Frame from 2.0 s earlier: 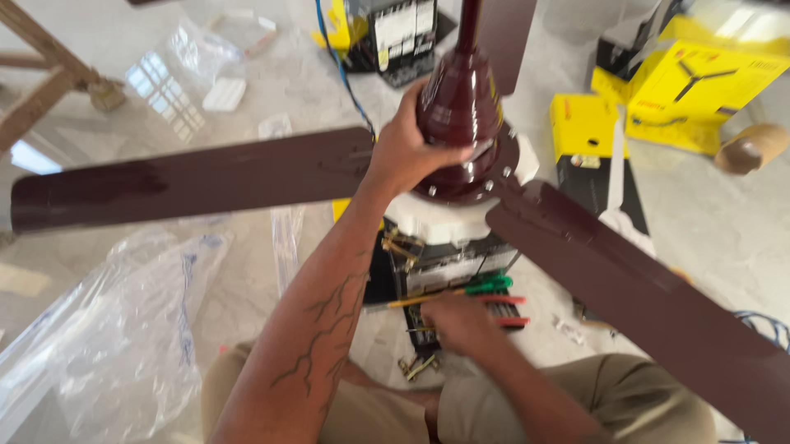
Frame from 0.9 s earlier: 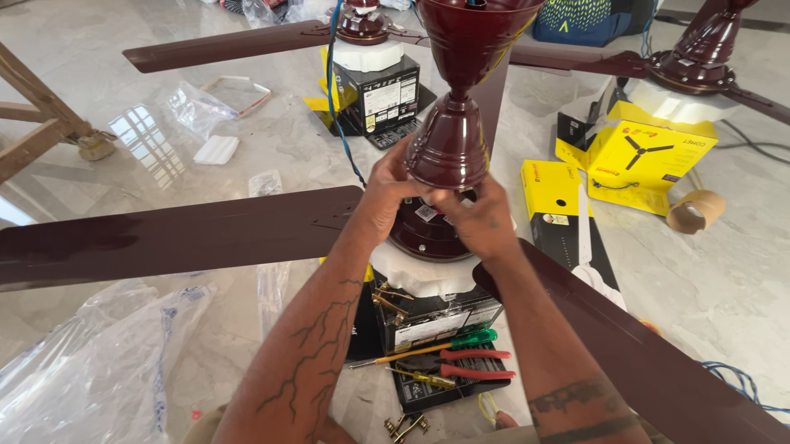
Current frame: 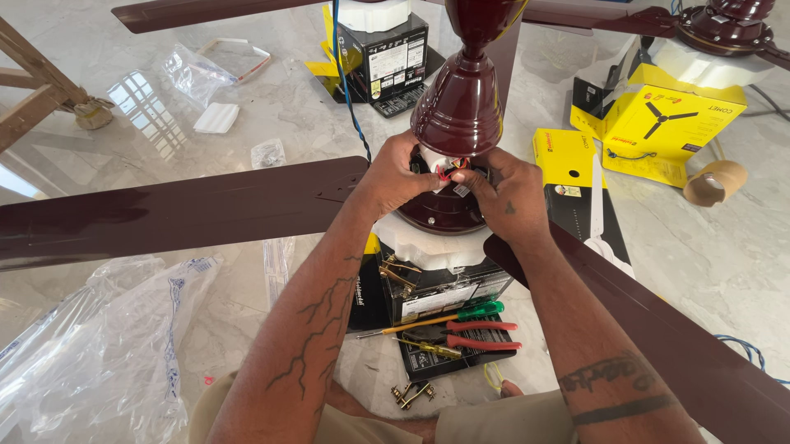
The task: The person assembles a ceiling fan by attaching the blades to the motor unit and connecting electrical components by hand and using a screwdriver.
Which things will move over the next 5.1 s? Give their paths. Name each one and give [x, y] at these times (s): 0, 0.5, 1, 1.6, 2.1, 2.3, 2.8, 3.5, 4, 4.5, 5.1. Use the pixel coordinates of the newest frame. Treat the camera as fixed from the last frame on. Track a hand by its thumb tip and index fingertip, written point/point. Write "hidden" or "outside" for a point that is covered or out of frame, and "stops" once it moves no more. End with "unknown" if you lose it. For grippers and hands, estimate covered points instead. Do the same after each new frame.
left hand: [444, 185]/[447, 148] [448, 182]/[449, 145] [457, 183]/[450, 142] [444, 164]/[450, 144] [441, 155]/[446, 142] [441, 151]/[444, 130] [443, 159]/[450, 150] [422, 147]/[432, 133] [434, 146]/[440, 144] [411, 127]/[421, 114] [402, 131]/[399, 96]
right hand: [456, 180]/[466, 158] [454, 171]/[453, 153] [456, 155]/[458, 151] [453, 157]/[453, 155] [458, 180]/[456, 159] [455, 167]/[456, 159] [466, 155]/[467, 150] [449, 163]/[465, 150] [446, 168]/[470, 142] [451, 178]/[460, 163] [500, 147]/[507, 127]

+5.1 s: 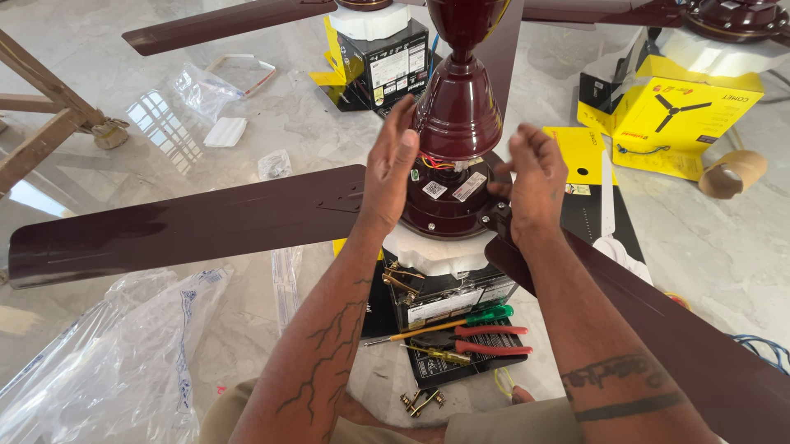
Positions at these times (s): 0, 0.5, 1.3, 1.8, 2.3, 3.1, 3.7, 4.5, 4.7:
maroon bell-shaped fan canopy: [458, 111] [457, 108] [462, 143] [462, 150] [454, 158] [456, 159] [456, 162] [443, 154] [443, 154]
maroon cup-shaped fan canopy: [467, 22] [467, 22] [467, 22] [467, 22] outside [459, 33] [458, 48] hidden hidden
brass shackle clamp with bolts: [401, 280] [401, 280] [401, 280] [401, 280] [401, 280] [401, 280] [401, 280] [418, 284] [412, 275]
left hand: [407, 134]/[404, 99] [427, 161]/[425, 129] [411, 136]/[426, 130] [418, 135]/[431, 130] [416, 123]/[433, 125] [417, 123]/[433, 126] [418, 121]/[432, 128] [404, 302]/[412, 264] [405, 300]/[411, 266]
right hand: [506, 148]/[514, 128] [430, 107]/[458, 69] [428, 153]/[456, 111] [428, 159]/[457, 116] outside [433, 28]/outside [434, 59]/outside [423, 294]/[422, 276] [432, 276]/[425, 271]

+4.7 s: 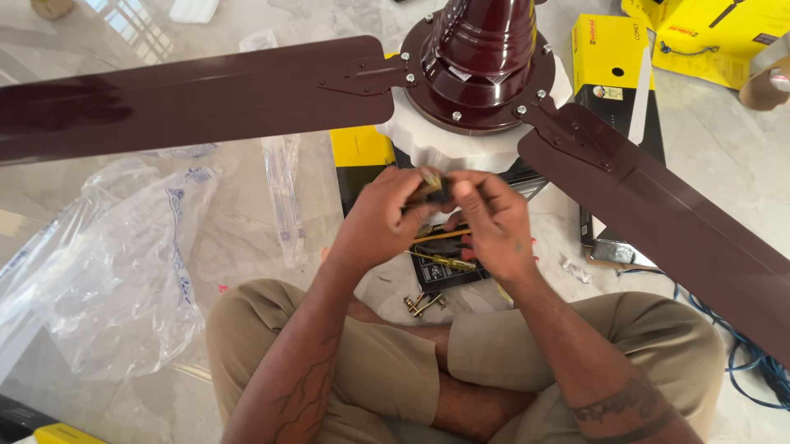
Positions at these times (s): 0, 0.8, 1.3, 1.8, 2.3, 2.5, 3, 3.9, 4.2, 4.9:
green-handled screwdriver with yellow shaft: [451, 234] [451, 234] [451, 234] [451, 234] [451, 234] [451, 234] [439, 225] [458, 268] [498, 263] [526, 247]
red-handled pliers: [463, 244] [463, 244] [463, 244] [463, 244] [463, 244] [463, 244] [436, 243] [458, 278] [482, 270] [529, 253]
small yellow tester screwdriver: [449, 261] [449, 261] [449, 261] [449, 261] [416, 278] [423, 250] hidden hidden hidden hidden
brass shackle clamp with bolts: [431, 189] [409, 190] [439, 217] [416, 218] [381, 220] [380, 226] [380, 226] [334, 205] [340, 211] [437, 243]
brass shackle clamp with bolts: [425, 303] [431, 285] [438, 232] [419, 234] [383, 234] [386, 239] [382, 239] [341, 217] [347, 224] [439, 249]
left hand: [427, 215]/[437, 177] [362, 165]/[414, 162] [435, 189]/[454, 184] [414, 183]/[434, 182] [366, 181]/[387, 188] [370, 190]/[379, 201] [371, 187]/[375, 199] [305, 172]/[319, 181] [315, 170]/[331, 183] [460, 257]/[443, 247]
right hand: [459, 190]/[450, 184] [430, 289]/[423, 273] [483, 202]/[482, 200] [455, 283]/[461, 248] [440, 292]/[431, 272] [440, 267]/[439, 256] [449, 258]/[452, 235] [480, 278]/[474, 253] [521, 282]/[511, 256] [529, 263]/[535, 246]

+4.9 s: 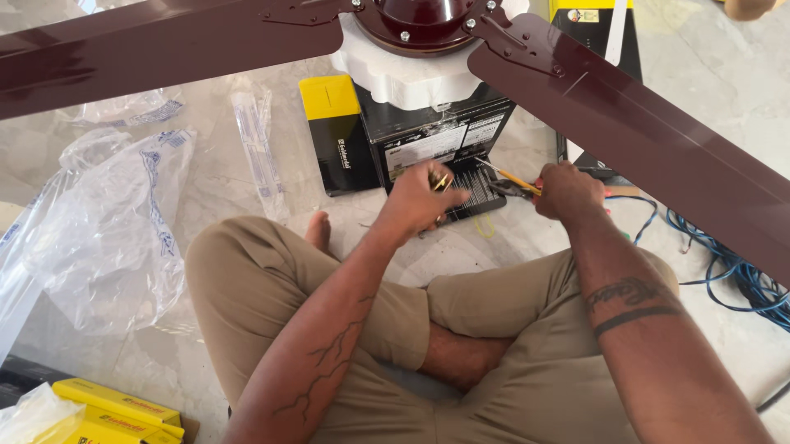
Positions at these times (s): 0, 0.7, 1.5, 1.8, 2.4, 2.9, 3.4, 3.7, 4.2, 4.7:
green-handled screwdriver with yellow shaft: [531, 186] [541, 208] stops
red-handled pliers: [533, 192] [559, 188] stops
brass shackle clamp with bolts: [438, 180] [462, 185] [454, 187] stops
brass shackle clamp with bolts: [441, 186] [464, 193] [441, 194] stops
left hand: [461, 192]/[444, 185] [447, 192]/[450, 161] outside outside outside outside outside outside outside outside
right hand: [534, 205]/[541, 188] [477, 191]/[477, 179] [474, 203]/[483, 171] [476, 203]/[480, 174] [459, 88]/[488, 58] outside outside outside outside outside

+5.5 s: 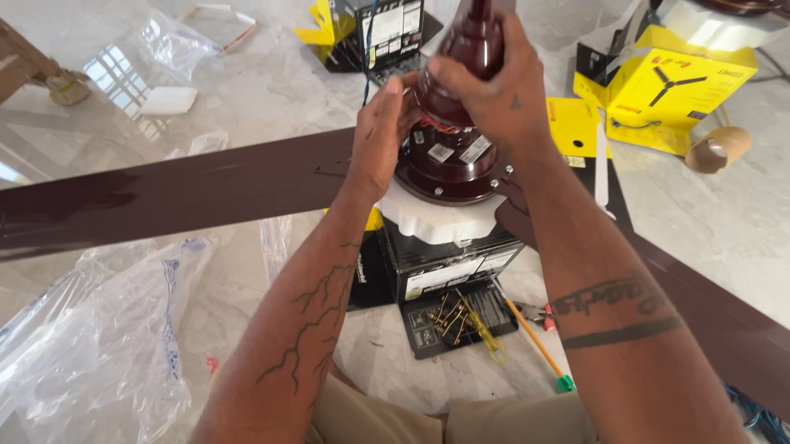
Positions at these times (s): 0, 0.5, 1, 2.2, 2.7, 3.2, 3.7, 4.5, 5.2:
maroon bell-shaped fan canopy: [463, 68] [446, 76] hidden hidden hidden hidden hidden hidden hidden
brass shackle clamp with bolts: hidden hidden [223, 388] hidden hidden [280, 250] [429, 303] [416, 306] [416, 303]
left hand: [395, 84]/[422, 74] [426, 55]/[432, 69] [218, 327]/[226, 326] [235, 412]/[223, 380] [239, 361]/[238, 347] [294, 282]/[293, 240] [445, 323]/[428, 285] [399, 288]/[394, 280] [424, 314]/[421, 314]
right hand: [432, 69]/[470, 20] [426, 80]/[461, 57] [437, 338]/[435, 321] [431, 310]/[426, 313] [454, 325]/[448, 324] [492, 277]/[487, 272] [456, 306]/[456, 302] [450, 318]/[445, 304] [421, 336]/[420, 328]

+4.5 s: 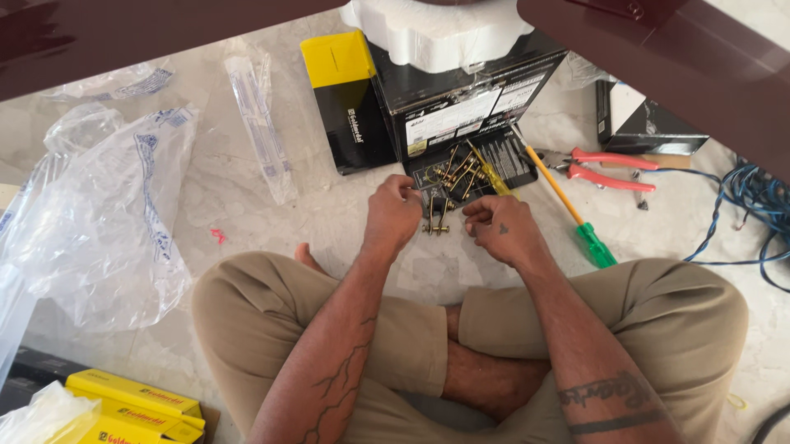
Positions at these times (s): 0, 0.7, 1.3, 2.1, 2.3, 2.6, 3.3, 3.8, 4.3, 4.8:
brass shackle clamp with bolts: [434, 215] [436, 211] [449, 216] [460, 209] [467, 232] [470, 216] [460, 206] [457, 209] [459, 221] [443, 217]
left hand: [417, 194]/[411, 184] [443, 224]/[440, 223] [447, 211]/[439, 207] [450, 196]/[454, 184] [463, 214]/[473, 213] [463, 200]/[465, 197] [456, 191]/[460, 196] [453, 193]/[458, 201] [458, 208]/[457, 202] [438, 200]/[441, 200]
right hand: [472, 230]/[468, 214] [439, 249]/[438, 239] [461, 206]/[455, 216] [481, 214]/[481, 192] [482, 228]/[482, 206] [486, 210]/[489, 199] [490, 217]/[486, 187] [475, 237]/[479, 193] [476, 215]/[478, 201] [461, 231]/[465, 203]

